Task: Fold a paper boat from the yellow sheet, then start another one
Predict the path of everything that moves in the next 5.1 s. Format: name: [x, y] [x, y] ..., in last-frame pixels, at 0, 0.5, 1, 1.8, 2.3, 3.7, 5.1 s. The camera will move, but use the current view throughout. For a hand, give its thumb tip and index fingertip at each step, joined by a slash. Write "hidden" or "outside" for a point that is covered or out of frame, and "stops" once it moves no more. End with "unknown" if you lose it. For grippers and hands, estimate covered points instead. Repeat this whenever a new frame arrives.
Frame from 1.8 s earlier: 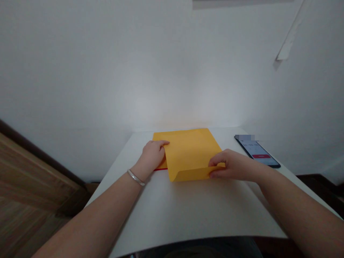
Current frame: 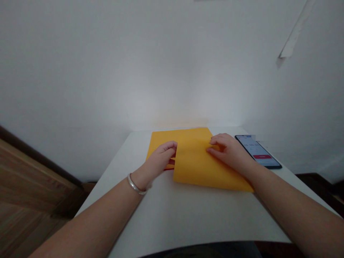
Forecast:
yellow paper sheet: [206, 166] [202, 168] [199, 158] [198, 156] [198, 158] [199, 167] [193, 159]
left hand: [181, 151]/[183, 152] [184, 150]/[180, 141] [177, 144]/[174, 135] [177, 144]/[172, 134] [180, 144]/[179, 142] [183, 148]/[178, 146] [174, 145]/[172, 141]
right hand: [209, 149]/[209, 148] [207, 151]/[205, 149] [217, 141]/[217, 130] [218, 140]/[220, 133] [220, 141]/[216, 134] [193, 147]/[190, 142] [211, 143]/[212, 141]

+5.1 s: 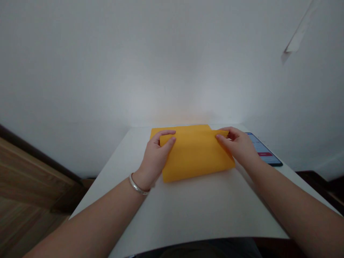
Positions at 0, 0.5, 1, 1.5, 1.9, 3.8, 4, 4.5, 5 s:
yellow paper sheet: [197, 153] [197, 153] [198, 151] [198, 157] [197, 162] [199, 160] [195, 157] [194, 153] [194, 152]
right hand: [216, 136]/[217, 134] [217, 136]/[215, 129] [219, 136]/[218, 131] [216, 138]/[214, 132] [213, 143]/[213, 143] [215, 140]/[213, 138] [214, 140]/[211, 135] [216, 144]/[215, 135] [215, 144]/[215, 132]

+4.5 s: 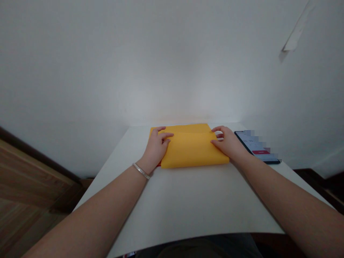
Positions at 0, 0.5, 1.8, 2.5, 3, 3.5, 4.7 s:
yellow paper sheet: [192, 150] [192, 149] [196, 157] [195, 159] [197, 158] [203, 150] [198, 151]
left hand: [168, 139]/[173, 136] [165, 143]/[174, 136] [198, 131]/[200, 130] [198, 133]/[200, 131] [199, 135]/[202, 131] [186, 134]/[188, 132] [178, 141]/[182, 141]
right hand: [213, 141]/[212, 133] [212, 141]/[213, 130] [210, 134]/[213, 128] [209, 134]/[212, 131] [212, 130]/[214, 131] [223, 129]/[225, 130] [214, 138]/[210, 134]

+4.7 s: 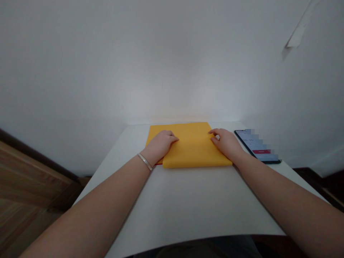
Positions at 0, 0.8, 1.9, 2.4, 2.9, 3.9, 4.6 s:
yellow paper sheet: [196, 151] [189, 150] [187, 147] [190, 149] [194, 151] [190, 152] [186, 150]
left hand: [175, 141]/[179, 141] [191, 159]/[177, 144] [187, 172]/[190, 168] [190, 167]/[190, 169] [189, 167]/[189, 169] [185, 165]/[186, 152] [187, 159]/[178, 147]
right hand: [212, 138]/[209, 134] [192, 158]/[195, 145] [189, 169]/[192, 148] [193, 169]/[194, 147] [214, 169]/[205, 145] [202, 174]/[194, 148] [196, 162]/[190, 154]

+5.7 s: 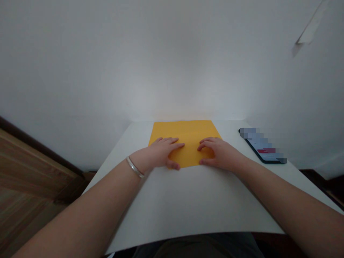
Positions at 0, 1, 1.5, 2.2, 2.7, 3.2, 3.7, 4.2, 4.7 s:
yellow paper sheet: [192, 149] [194, 142] [195, 144] [195, 144] [197, 145] [196, 148] [196, 148] [195, 145] [195, 145]
left hand: [178, 168]/[183, 145] [186, 153]/[190, 143] [192, 159]/[190, 143] [192, 155]/[190, 143] [193, 162]/[189, 143] [171, 169]/[184, 151] [174, 163]/[183, 150] [183, 150]/[173, 136] [174, 142]/[183, 140]
right hand: [201, 161]/[199, 151] [197, 163]/[185, 166] [209, 161]/[203, 165] [194, 159]/[204, 152] [211, 159]/[219, 152] [225, 160]/[230, 154] [223, 151]/[225, 152] [208, 147]/[212, 135] [207, 147]/[212, 130]

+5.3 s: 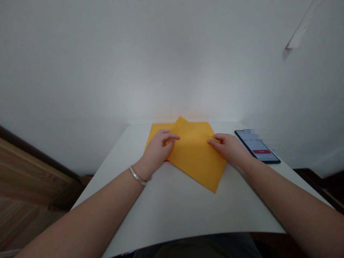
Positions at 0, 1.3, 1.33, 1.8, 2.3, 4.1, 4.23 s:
yellow paper sheet: [195, 152] [196, 135] [196, 135] [195, 143] [196, 144] [194, 149] [194, 151]
left hand: [172, 140]/[179, 140] [180, 144]/[179, 152] [180, 144]/[179, 151] [185, 152]/[186, 137] [182, 140]/[178, 127] [178, 141]/[179, 135] [179, 141]/[180, 136]
right hand: [209, 141]/[208, 145] [207, 145]/[208, 145] [207, 145]/[209, 145] [206, 149]/[201, 146] [208, 143]/[204, 136] [207, 140]/[204, 133] [207, 140]/[204, 133]

